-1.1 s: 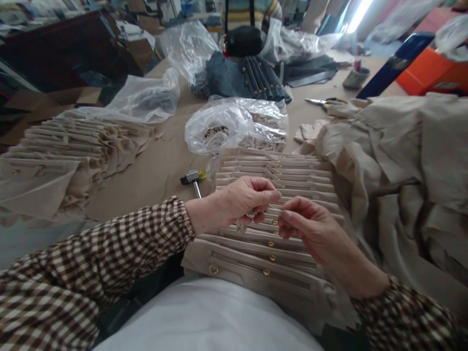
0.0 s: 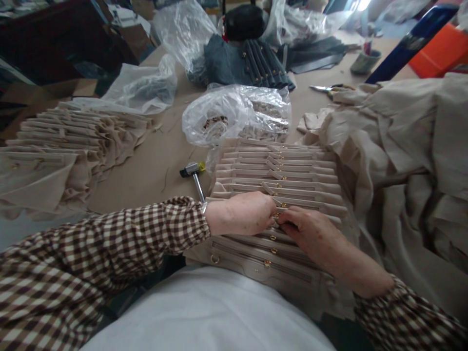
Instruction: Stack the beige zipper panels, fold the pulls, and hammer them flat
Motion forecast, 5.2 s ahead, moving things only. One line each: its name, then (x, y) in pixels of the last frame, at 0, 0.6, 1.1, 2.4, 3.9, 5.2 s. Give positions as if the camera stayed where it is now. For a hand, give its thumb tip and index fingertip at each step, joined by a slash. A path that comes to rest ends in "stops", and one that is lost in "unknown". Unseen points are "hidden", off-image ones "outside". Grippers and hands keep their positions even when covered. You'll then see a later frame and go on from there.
bunch of beige zipper pulls: hidden (253, 215) (255, 221) hidden hidden (254, 238)
left hand: (275, 220)/(266, 225) (291, 194)/(276, 207) (301, 183)/(287, 205) unknown
right hand: (284, 221)/(277, 226) (279, 208)/(274, 209) (264, 204)/(261, 203) (282, 234)/(278, 239) (287, 248)/(279, 252) (265, 224)/(255, 223)

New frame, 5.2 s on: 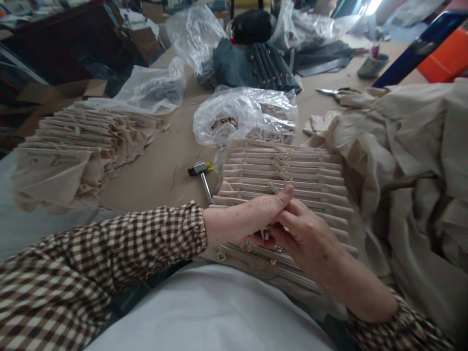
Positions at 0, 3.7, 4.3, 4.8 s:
small mallet with yellow and black head: hidden (201, 194) (248, 190) (332, 182)
left hand: (298, 184)/(294, 225) (211, 183)/(204, 185) unknown

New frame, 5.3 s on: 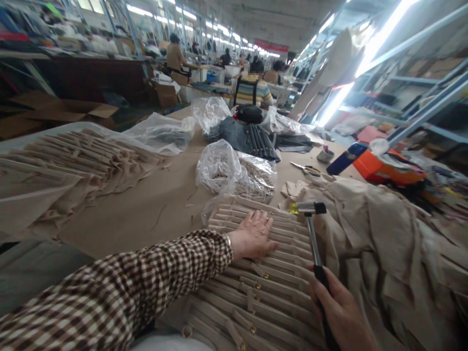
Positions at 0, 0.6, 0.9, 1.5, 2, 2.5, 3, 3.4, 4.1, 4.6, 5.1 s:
small mallet with yellow and black head: (316, 259) (301, 244) (301, 244) (310, 244) (303, 243) (316, 249) (297, 259) (297, 265) (328, 291) (328, 298) (323, 297)
left hand: (279, 244)/(272, 219) (269, 236)/(267, 220) (262, 234)/(265, 220) (263, 233)/(266, 218) (262, 231)/(263, 217) (262, 231)/(263, 216) (262, 231)/(263, 216) (260, 231)/(263, 216) (263, 238)/(267, 220) (269, 262)/(268, 237) (257, 269)/(259, 243)
right hand: (311, 275)/(305, 267) (310, 264)/(305, 250) (314, 264)/(308, 249) (317, 267)/(313, 251) (311, 267)/(307, 249) (314, 269)/(311, 249) (310, 285)/(305, 266) (312, 294)/(304, 272) (333, 320)/(330, 294) (340, 337)/(334, 310) (328, 332)/(321, 300)

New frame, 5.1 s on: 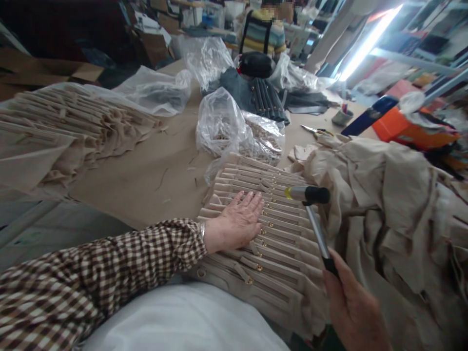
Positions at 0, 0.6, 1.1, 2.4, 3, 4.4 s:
small mallet with yellow and black head: (322, 246) (298, 249) (317, 272) (307, 235) (305, 261) (326, 322)
left hand: (260, 225)/(262, 203) (261, 224)/(264, 202) (259, 223)/(263, 201) (263, 234)/(267, 212) (256, 242)/(264, 222) (253, 239)/(263, 219)
right hand: (323, 271)/(319, 248) (314, 279)/(309, 257) (324, 308)/(321, 281) (314, 259)/(314, 248) (317, 295)/(313, 274) (309, 342)/(311, 312)

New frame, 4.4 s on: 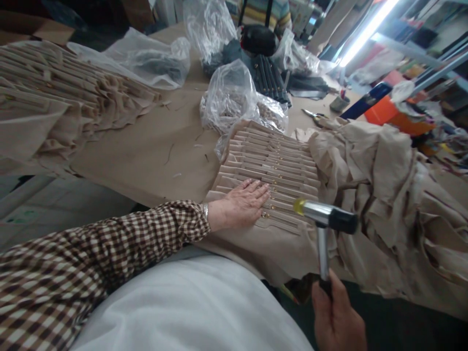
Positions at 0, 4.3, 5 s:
small mallet with yellow and black head: (323, 268) (344, 247) (312, 219)
left hand: (261, 210)/(269, 194) (282, 201)/(286, 200) (278, 219)/(279, 201)
right hand: (311, 283)/(311, 264) (432, 235)/(417, 232) (310, 221)/(305, 213)

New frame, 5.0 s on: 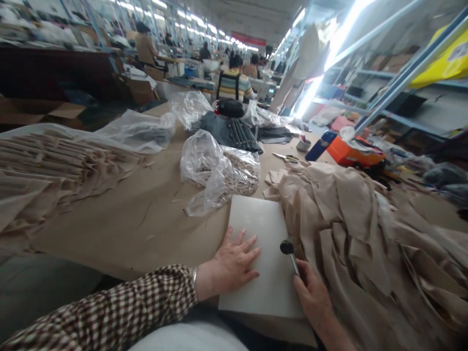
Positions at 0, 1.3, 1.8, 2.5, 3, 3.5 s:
small mallet with yellow and black head: (296, 270) hidden hidden (294, 262) (306, 281) (306, 281)
loose beige fabric panel: hidden hidden hidden hidden (370, 217) (382, 206)
left hand: (261, 275)/(261, 251) (203, 195)/(204, 198) (200, 197)/(198, 198) (238, 258)/(244, 253) (235, 262)/(243, 251) (265, 236)/(266, 234)

